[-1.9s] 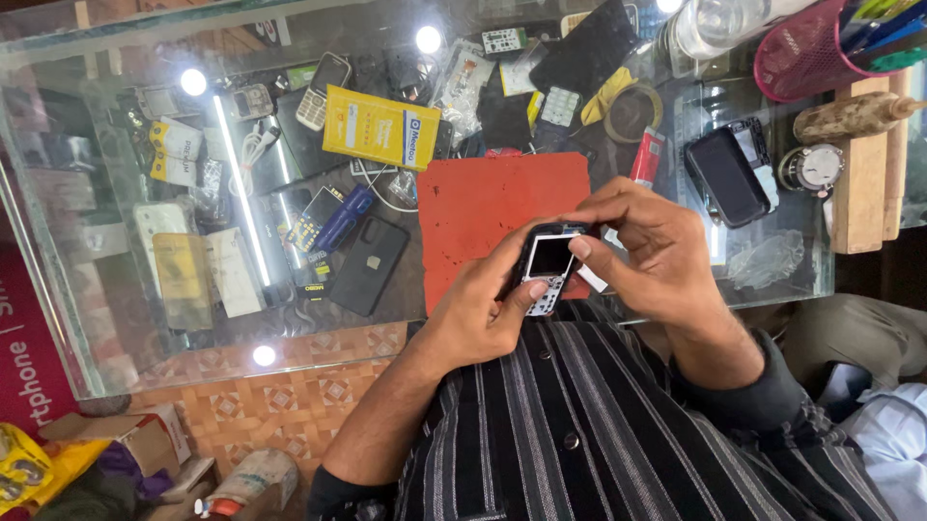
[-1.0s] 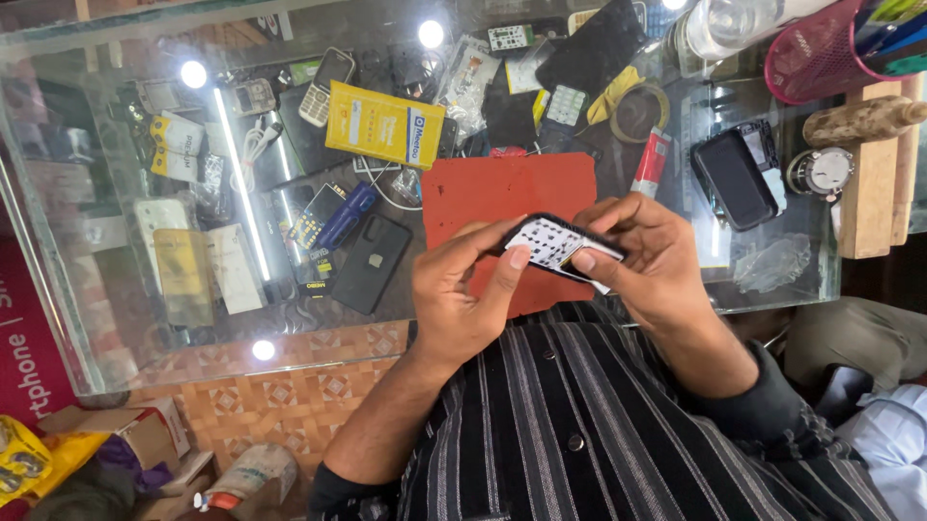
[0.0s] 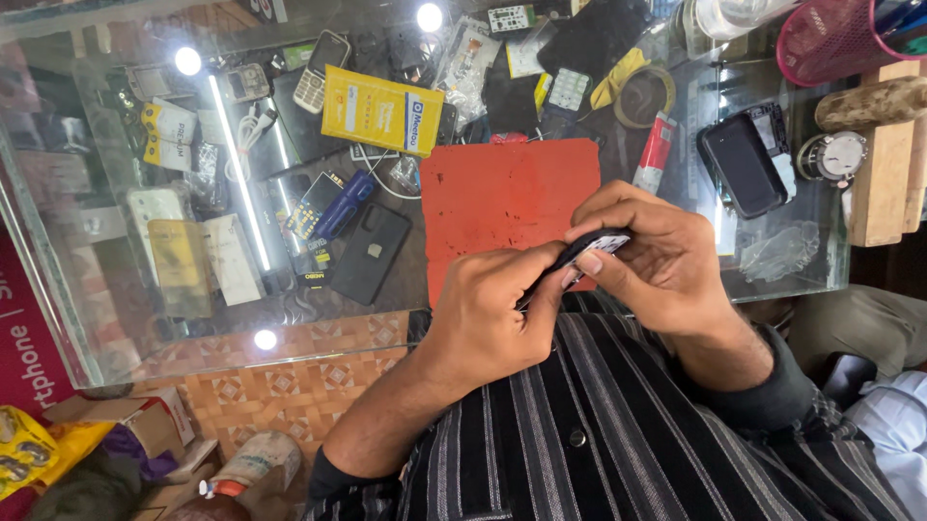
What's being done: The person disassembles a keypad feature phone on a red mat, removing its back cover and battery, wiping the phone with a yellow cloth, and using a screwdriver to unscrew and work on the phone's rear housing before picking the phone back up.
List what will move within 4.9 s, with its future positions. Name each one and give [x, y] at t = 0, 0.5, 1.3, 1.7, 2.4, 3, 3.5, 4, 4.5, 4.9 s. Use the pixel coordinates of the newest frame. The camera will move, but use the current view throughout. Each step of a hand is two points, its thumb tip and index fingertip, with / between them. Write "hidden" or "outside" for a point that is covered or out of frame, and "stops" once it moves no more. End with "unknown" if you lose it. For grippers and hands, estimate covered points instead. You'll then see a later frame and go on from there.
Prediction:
keypad phone body with exposed screen: [575, 262] [581, 250] [598, 257] [600, 258] [572, 238] [567, 246] [529, 222] [522, 222] stops
left hand: [569, 273]/[572, 250] [581, 272]/[570, 248] [586, 277]/[576, 261] [590, 277]/[580, 261] [552, 251]/[571, 231] [553, 259]/[567, 241] [518, 228]/[498, 182] [530, 237]/[507, 186] [531, 221]/[528, 167] [532, 225]/[520, 168]
right hand: [585, 257]/[576, 237] [616, 235]/[603, 224] [617, 256]/[599, 239] [617, 254]/[601, 241] [585, 247]/[598, 213] [584, 254]/[616, 223] [575, 243]/[578, 230] [563, 260]/[567, 240] [552, 293]/[552, 258] [564, 279]/[555, 256]

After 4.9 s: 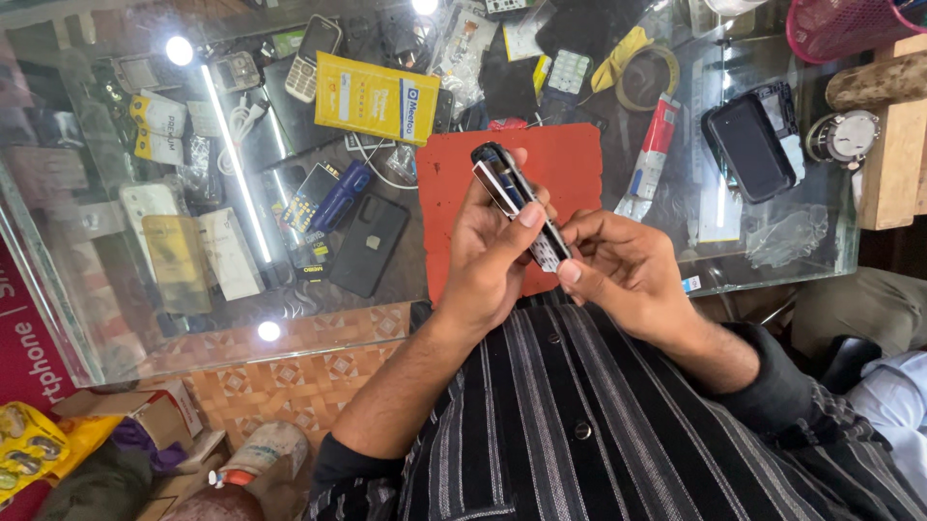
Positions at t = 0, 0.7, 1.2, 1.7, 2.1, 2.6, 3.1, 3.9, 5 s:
keypad phone body with exposed screen: [521, 207] [520, 199] [517, 196] [523, 199] [527, 203] [533, 213] [539, 219] [546, 220] [539, 206]
left hand: [533, 214]/[520, 155] [546, 208]/[518, 151] [557, 219]/[515, 157] [561, 218]/[526, 159] [557, 206]/[518, 165] [560, 238]/[523, 170] [561, 245]/[540, 176] [570, 246]/[549, 178] [565, 232]/[538, 175]
right hand: [566, 268]/[557, 245] [581, 235]/[582, 226] [569, 231]/[578, 221] [569, 235]/[578, 223] [576, 230]/[583, 220] [581, 238]/[602, 232] [593, 240]/[608, 231] [612, 245]/[625, 238] [607, 242]/[625, 206]

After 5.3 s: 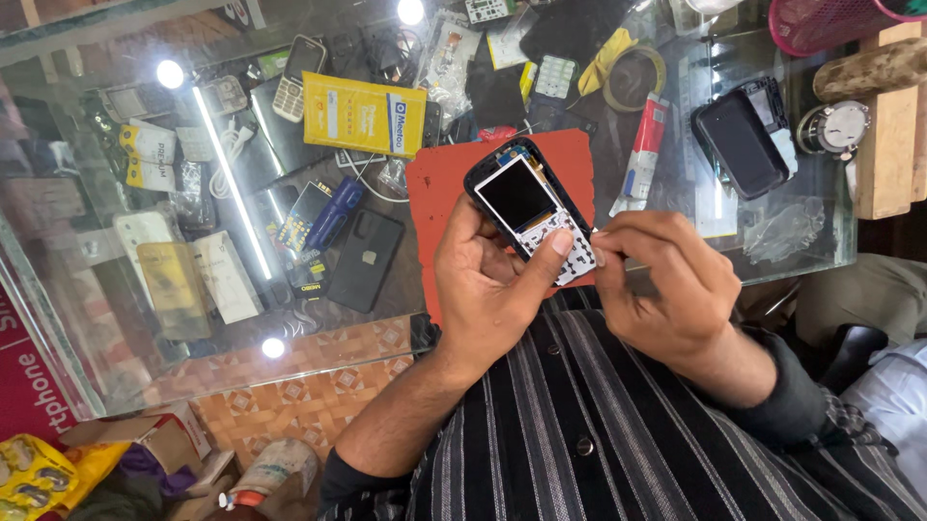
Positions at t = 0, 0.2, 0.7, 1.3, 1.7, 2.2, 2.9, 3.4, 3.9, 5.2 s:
keypad phone body with exposed screen: [532, 214] [522, 210] [545, 218] [548, 211] [547, 210] [482, 209] [462, 211] [362, 256] [432, 247] [439, 236]
red work mat: [504, 220] [504, 220] [504, 220] [504, 220] [504, 220] [504, 220] [501, 224] [400, 247] [400, 244] [404, 238]
white phone battery: [607, 257] [607, 257] [607, 257] [607, 257] [607, 257] [607, 257] [607, 257] [492, 270] [607, 237] [607, 237]
yellow cloth: [604, 61] [604, 61] [604, 61] [604, 61] [604, 61] [604, 61] [604, 61] hidden hidden [621, 142]
flat black sheet: [574, 28] [574, 28] [574, 28] [574, 28] [574, 28] [574, 28] hidden hidden hidden [586, 127]
left hand: [559, 237]/[529, 187] [554, 235]/[524, 181] [569, 247]/[548, 202] [570, 238]/[548, 184] [566, 239]/[547, 186] [483, 226]/[471, 166] [471, 235]/[426, 180] [387, 269]/[342, 231] [444, 264]/[417, 219] [456, 252]/[413, 205]
right hand: [600, 234]/[610, 232] [608, 258]/[593, 247] [602, 246]/[603, 247] [598, 243]/[596, 240] [589, 245]/[592, 241] [657, 295]/[655, 291] [601, 244]/[636, 193] [477, 285]/[475, 229] [620, 332]/[624, 330] [636, 147]/[641, 131]

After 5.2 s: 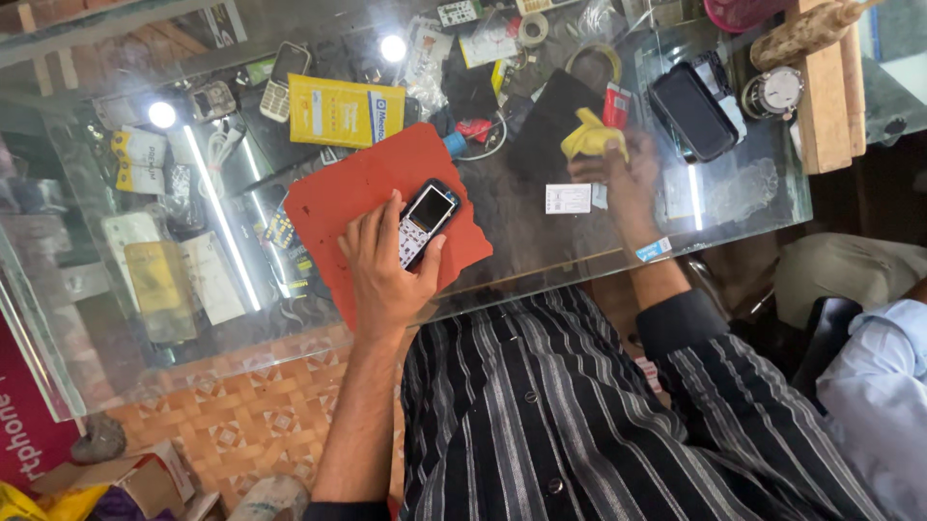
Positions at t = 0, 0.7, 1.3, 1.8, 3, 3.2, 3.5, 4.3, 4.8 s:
keypad phone body with exposed screen: [423, 224] [424, 222] [424, 221] [425, 223] [499, 208] stops
red work mat: [388, 227] [388, 227] [388, 227] [388, 227] [466, 200] stops
yellow cloth: [591, 137] [570, 150] [632, 94] [619, 208] [523, 231] [521, 234] [526, 221] [513, 223] [520, 225]
flat black sheet: [558, 124] [558, 124] [605, 80] hidden hidden hidden hidden hidden hidden
left hand: [440, 240]/[396, 195] [440, 236]/[396, 193] [442, 237]/[396, 192] [443, 240]/[398, 194] [506, 239]/[500, 205] stops
right hand: [604, 138]/[608, 124] [591, 163]/[585, 143] [640, 112]/[626, 109] [642, 240]/[650, 223] [534, 239]/[521, 217] [533, 246]/[525, 230] [542, 226]/[532, 205] [526, 237]/[520, 215] [532, 229]/[528, 209]

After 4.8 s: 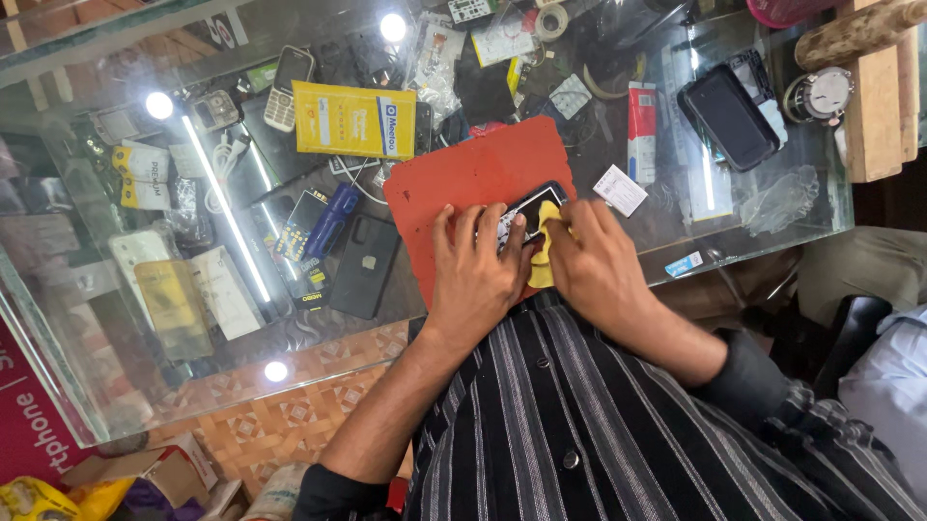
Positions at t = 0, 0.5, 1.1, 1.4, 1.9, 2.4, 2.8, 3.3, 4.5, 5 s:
keypad phone body with exposed screen: [524, 217] [523, 217] [522, 220] [523, 220] [523, 219] [521, 223] [517, 222] [495, 200] [536, 200] [534, 199]
white phone battery: [620, 190] [620, 190] [620, 190] [620, 190] [620, 190] [620, 190] [620, 190] [618, 202] [542, 228] [538, 225]
yellow cloth: [545, 246] [544, 237] [552, 237] [555, 236] [545, 234] [718, 335] [613, 195] stops
left hand: [530, 250]/[515, 217] [525, 249]/[514, 216] [527, 251]/[515, 219] [525, 252]/[514, 219] [525, 253]/[512, 220] [519, 253]/[511, 221] [512, 259]/[510, 207] [501, 238]/[491, 206] [511, 228]/[536, 208] [504, 226]/[525, 207]
right hand: [552, 238]/[548, 218] [550, 241]/[549, 231] [554, 237]/[548, 220] [561, 228]/[557, 213] [545, 251]/[538, 231] [688, 328]/[677, 317] [643, 336]/[638, 325] [621, 214]/[598, 198] [567, 226]/[552, 190] [563, 209]/[556, 187]

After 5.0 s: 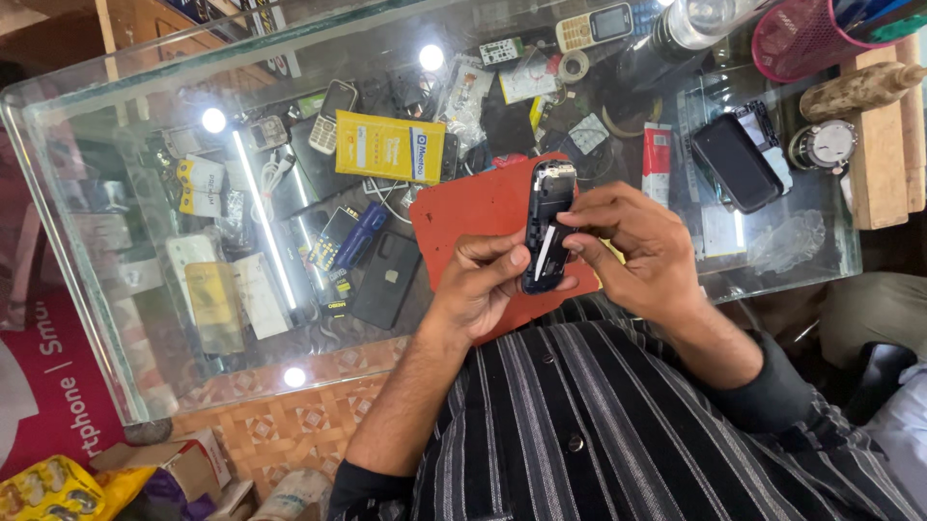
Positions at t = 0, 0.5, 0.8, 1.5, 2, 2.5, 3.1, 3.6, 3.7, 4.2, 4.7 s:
keypad phone body with exposed screen: [547, 227] [540, 206] [551, 215] [525, 232] [523, 227] [485, 235] [479, 227] [470, 229] stops
yellow cloth: [605, 249] [605, 249] [605, 249] [605, 249] [605, 249] [605, 249] [605, 249] [605, 249] [605, 249] [621, 231] hidden
black phone back cover: [734, 165] [734, 165] [734, 165] [684, 181] [656, 190] stops
black phone front cover with keypad: [766, 146] [766, 146] [766, 146] [766, 146] [766, 146] [592, 211] [608, 215] [540, 254] [552, 256] [562, 244] [562, 241]
left hand: [519, 251]/[538, 234] [532, 251]/[527, 221] [528, 249]/[495, 198] [521, 247]/[515, 212] [518, 240]/[513, 207] [485, 241]/[472, 210] [474, 246]/[465, 208] [536, 261]/[527, 231] [543, 262]/[533, 231] [547, 260]/[541, 234] [563, 279]/[546, 239]
right hand: [574, 238]/[568, 217] [541, 272]/[548, 217] [559, 260]/[548, 231] [663, 212]/[710, 179] [735, 200]/[786, 182] [612, 235]/[620, 224] [600, 256]/[598, 248] [693, 354]/[704, 360] [642, 316]/[654, 308] [613, 286]/[626, 268] [627, 310]/[640, 295]

